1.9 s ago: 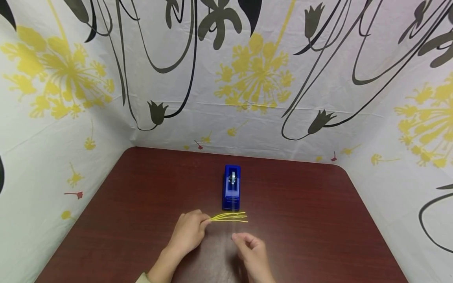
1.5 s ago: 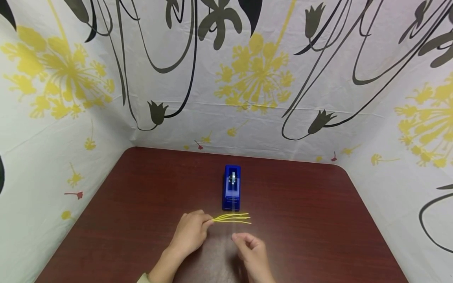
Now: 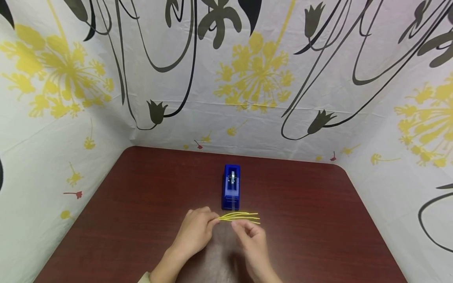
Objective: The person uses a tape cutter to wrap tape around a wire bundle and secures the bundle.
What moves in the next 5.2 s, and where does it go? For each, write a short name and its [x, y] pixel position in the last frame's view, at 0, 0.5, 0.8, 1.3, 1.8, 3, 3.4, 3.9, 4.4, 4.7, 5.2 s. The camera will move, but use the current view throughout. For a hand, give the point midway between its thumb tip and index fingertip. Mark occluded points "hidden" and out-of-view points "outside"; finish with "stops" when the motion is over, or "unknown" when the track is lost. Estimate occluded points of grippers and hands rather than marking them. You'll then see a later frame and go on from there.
yellow wire bundle: [224, 218] [227, 216] [230, 216] [233, 215] stops
left hand: [223, 221] [227, 219] [230, 220] [233, 220] [235, 216] stops

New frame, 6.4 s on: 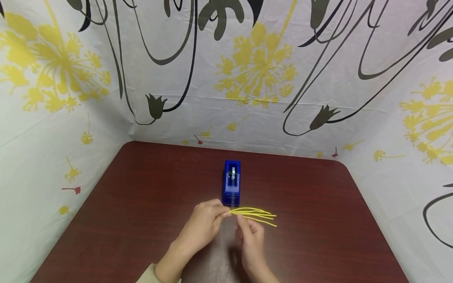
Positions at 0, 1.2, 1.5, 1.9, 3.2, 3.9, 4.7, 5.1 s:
right hand: [241, 223] [240, 211] [239, 214] [239, 216] [238, 214] [241, 218] stops

